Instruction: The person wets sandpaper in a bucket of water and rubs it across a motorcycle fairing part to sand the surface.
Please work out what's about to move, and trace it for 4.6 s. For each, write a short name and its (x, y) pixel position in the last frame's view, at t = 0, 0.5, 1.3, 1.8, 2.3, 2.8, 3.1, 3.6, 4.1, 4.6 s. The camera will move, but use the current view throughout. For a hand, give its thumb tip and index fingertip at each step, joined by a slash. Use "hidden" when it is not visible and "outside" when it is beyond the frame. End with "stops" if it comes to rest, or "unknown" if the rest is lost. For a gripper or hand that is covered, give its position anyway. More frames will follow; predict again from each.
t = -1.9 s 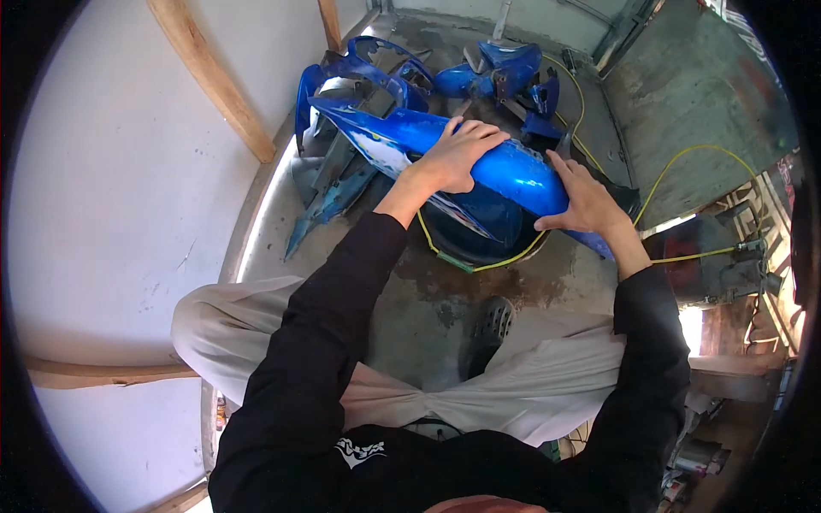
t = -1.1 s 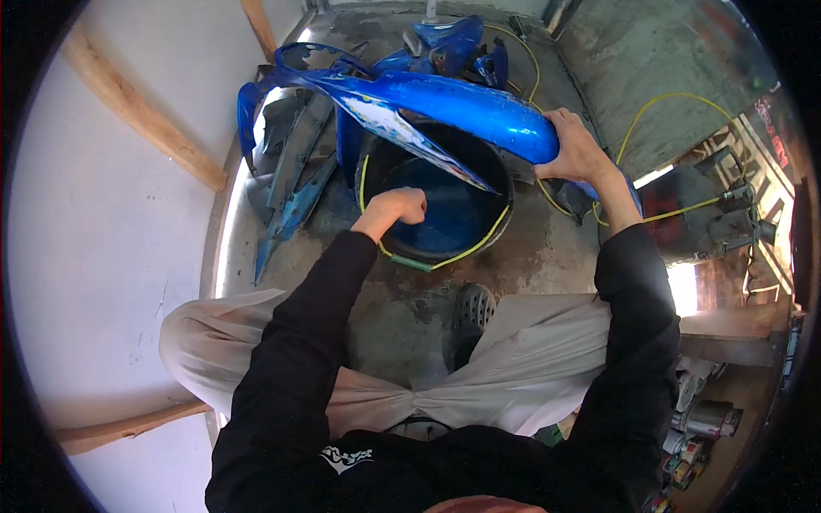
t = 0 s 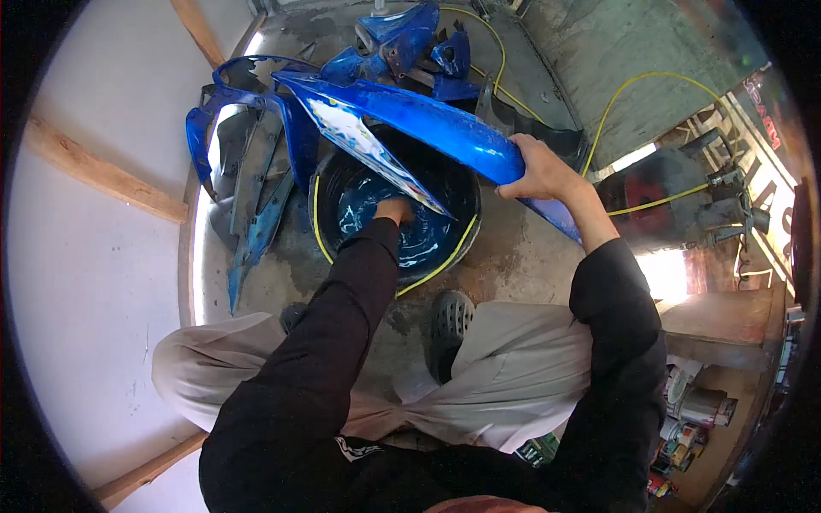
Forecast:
blue motorcycle fairing panel with white decal: (405, 118) (413, 121) (389, 115) (386, 113) (381, 152) (371, 217) (369, 218) (351, 199) (358, 185) (344, 180)
folded dark sandpaper piece: hidden hidden (367, 197) (335, 128) (325, 165) (346, 175) (355, 177) (304, 178) (342, 187) (307, 173)
left hand: (404, 217)/(399, 211) (415, 214)/(414, 210) (359, 184)/(378, 181) (328, 125)/(332, 112) (312, 180)/(317, 156) (333, 192)/(341, 169) (342, 187)/(349, 169) (306, 200)/(305, 175) (352, 216)/(347, 187) (322, 194)/(315, 165)
right hand: (499, 189)/(505, 136) (504, 190)/(509, 137) (486, 181)/(494, 152) (487, 158)/(490, 132) (494, 205)/(486, 190) (494, 209)/(479, 183) (457, 215)/(454, 186) (412, 211)/(412, 208) (410, 166)/(415, 190) (405, 176)/(404, 166)

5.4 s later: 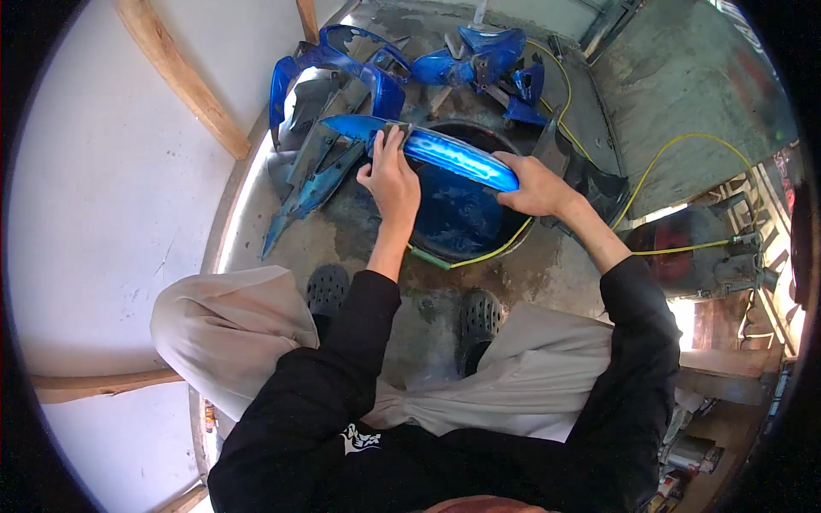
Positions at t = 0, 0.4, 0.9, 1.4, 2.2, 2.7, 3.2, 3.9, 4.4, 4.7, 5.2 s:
folded dark sandpaper piece: (396, 133) (423, 133) (463, 143) (454, 137) (500, 176) (392, 125) (466, 148) (413, 128) (421, 133) (428, 133) (473, 153)
left hand: (412, 152)/(415, 129) (437, 154)/(442, 131) (450, 158)/(460, 140) (451, 156)/(459, 137) (467, 179)/(488, 161) (413, 141)/(419, 119) (442, 159)/(453, 140) (416, 142)/(419, 130) (416, 145)/(420, 134) (416, 146)/(420, 136) (457, 161)/(461, 148)

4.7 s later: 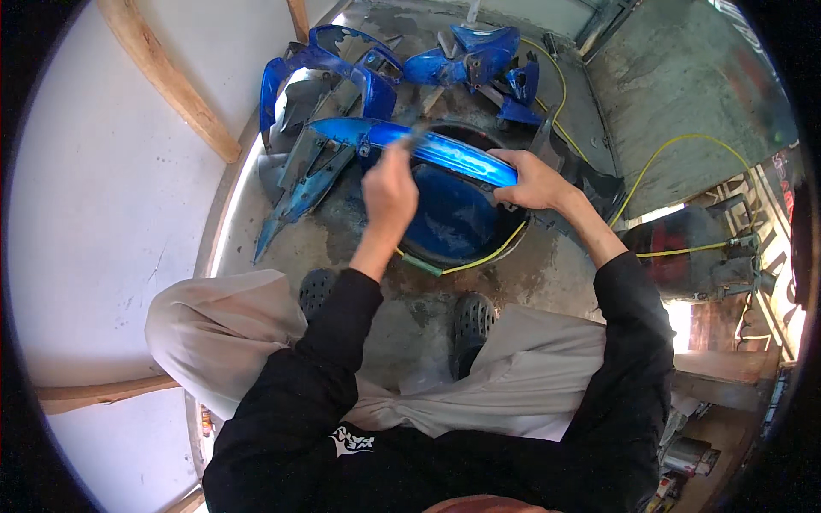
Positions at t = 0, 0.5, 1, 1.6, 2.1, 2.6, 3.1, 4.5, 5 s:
blue motorcycle fairing panel with white decal: (430, 146) (424, 150) (424, 151) (421, 154) (425, 154) (424, 153) (423, 154) (441, 165) (442, 159)
folded dark sandpaper piece: (416, 136) (462, 156) (489, 174) (447, 143) (452, 156) (463, 163) (470, 168) (377, 145) (500, 177)
left hand: (404, 149)/(408, 139) (446, 165)/(450, 151) (467, 181)/(476, 161) (432, 164)/(435, 148) (435, 167)/(441, 149) (441, 173)/(450, 152) (450, 181)/(458, 160) (373, 157)/(370, 143) (481, 193)/(492, 171)
right hand: (497, 196)/(485, 165) (495, 202)/(486, 163) (498, 200)/(483, 162) (496, 203)/(484, 160) (495, 204)/(484, 163) (495, 202)/(483, 162) (495, 206)/(482, 164) (513, 214)/(504, 170) (501, 216)/(496, 182)

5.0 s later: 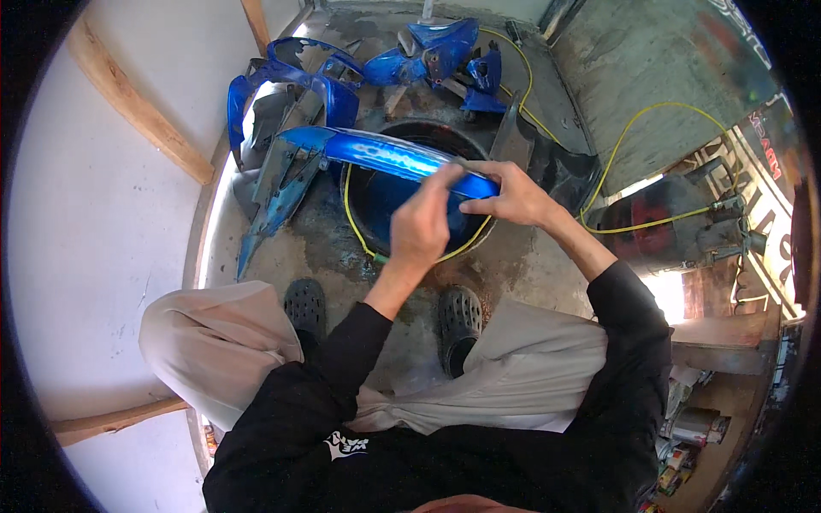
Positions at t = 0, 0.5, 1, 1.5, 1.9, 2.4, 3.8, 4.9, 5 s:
folded dark sandpaper piece: (458, 167) (498, 185) (473, 173) (489, 180) (439, 148) (351, 157) (374, 156) (385, 143) (381, 142)
left hand: (440, 185)/(449, 161) (465, 198)/(477, 173) (454, 181)/(462, 165) (460, 186)/(472, 166) (419, 162)/(425, 147) (337, 155)/(344, 151) (383, 155)/(379, 145) (392, 148)/(391, 133) (389, 147)/(391, 130)
right hand: (465, 206)/(457, 172) (478, 199)/(474, 175) (475, 197)/(473, 177) (476, 198)/(471, 178) (477, 191)/(474, 172) (477, 188)/(474, 174) (474, 202)/(468, 173) stops

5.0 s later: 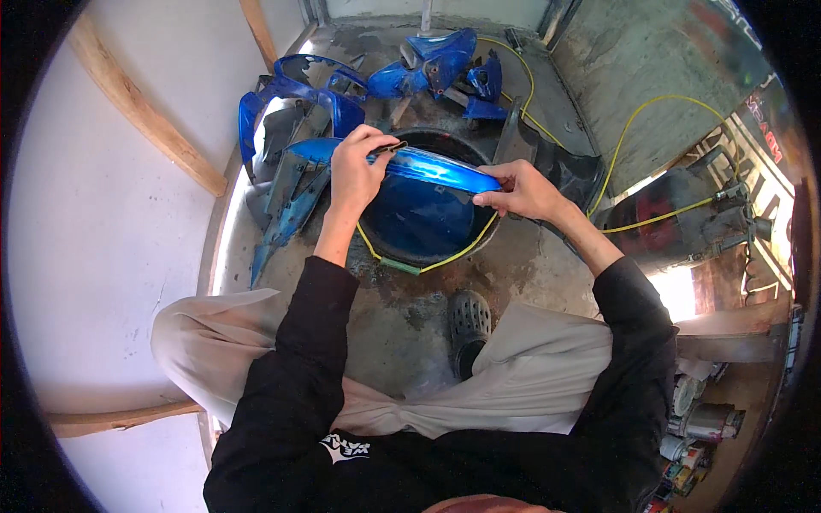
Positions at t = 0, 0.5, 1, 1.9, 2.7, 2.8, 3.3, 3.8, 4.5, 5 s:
folded dark sandpaper piece: (387, 150) (403, 161) (447, 183) (459, 194) (471, 208) (442, 194) (414, 182) (387, 172) (402, 172) (413, 172)
left hand: (395, 154)/(397, 138) (411, 163)/(419, 153) (437, 177)/(446, 169) (441, 189)/(453, 179) (446, 198)/(460, 190) (428, 187)/(440, 180) (403, 181)/(413, 171) (392, 176)/(400, 167) (418, 190)/(425, 181) (413, 170)/(418, 161)
right hand: (476, 200)/(471, 174) (477, 202)/(469, 164) (477, 205)/(472, 169) (473, 221)/(465, 180) (475, 219)/(467, 182) (473, 219)/(466, 182) (470, 227)/(460, 187) (470, 223)/(461, 187) (471, 225)/(465, 190) (471, 212)/(463, 176)

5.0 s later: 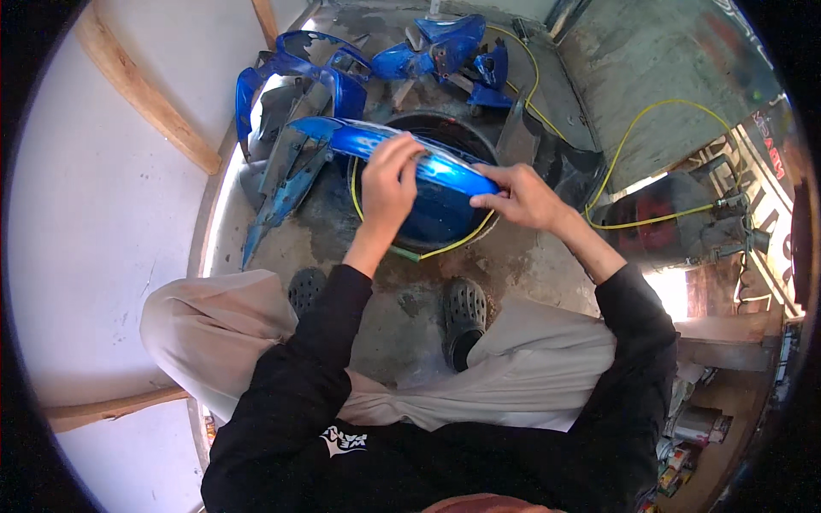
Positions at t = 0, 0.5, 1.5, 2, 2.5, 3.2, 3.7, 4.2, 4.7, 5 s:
folded dark sandpaper piece: (417, 155) (409, 147) (388, 150) hidden hidden (376, 145) (382, 149) (377, 150) (372, 151) (370, 152)
left hand: (417, 153)/(423, 144) (408, 142)/(412, 131) (400, 158)/(409, 151) (406, 160)/(411, 155) (455, 187)/(462, 178) (388, 148)/(394, 142) (395, 149)/(400, 144) (404, 156)/(411, 149) (429, 179)/(436, 172) (379, 153)/(384, 148)
right hand: (476, 200)/(468, 163) (471, 197)/(464, 169) (466, 209)/(458, 177) (465, 211)/(457, 179) (468, 210)/(462, 182) (466, 207)/(458, 173) (467, 206)/(466, 182) stops

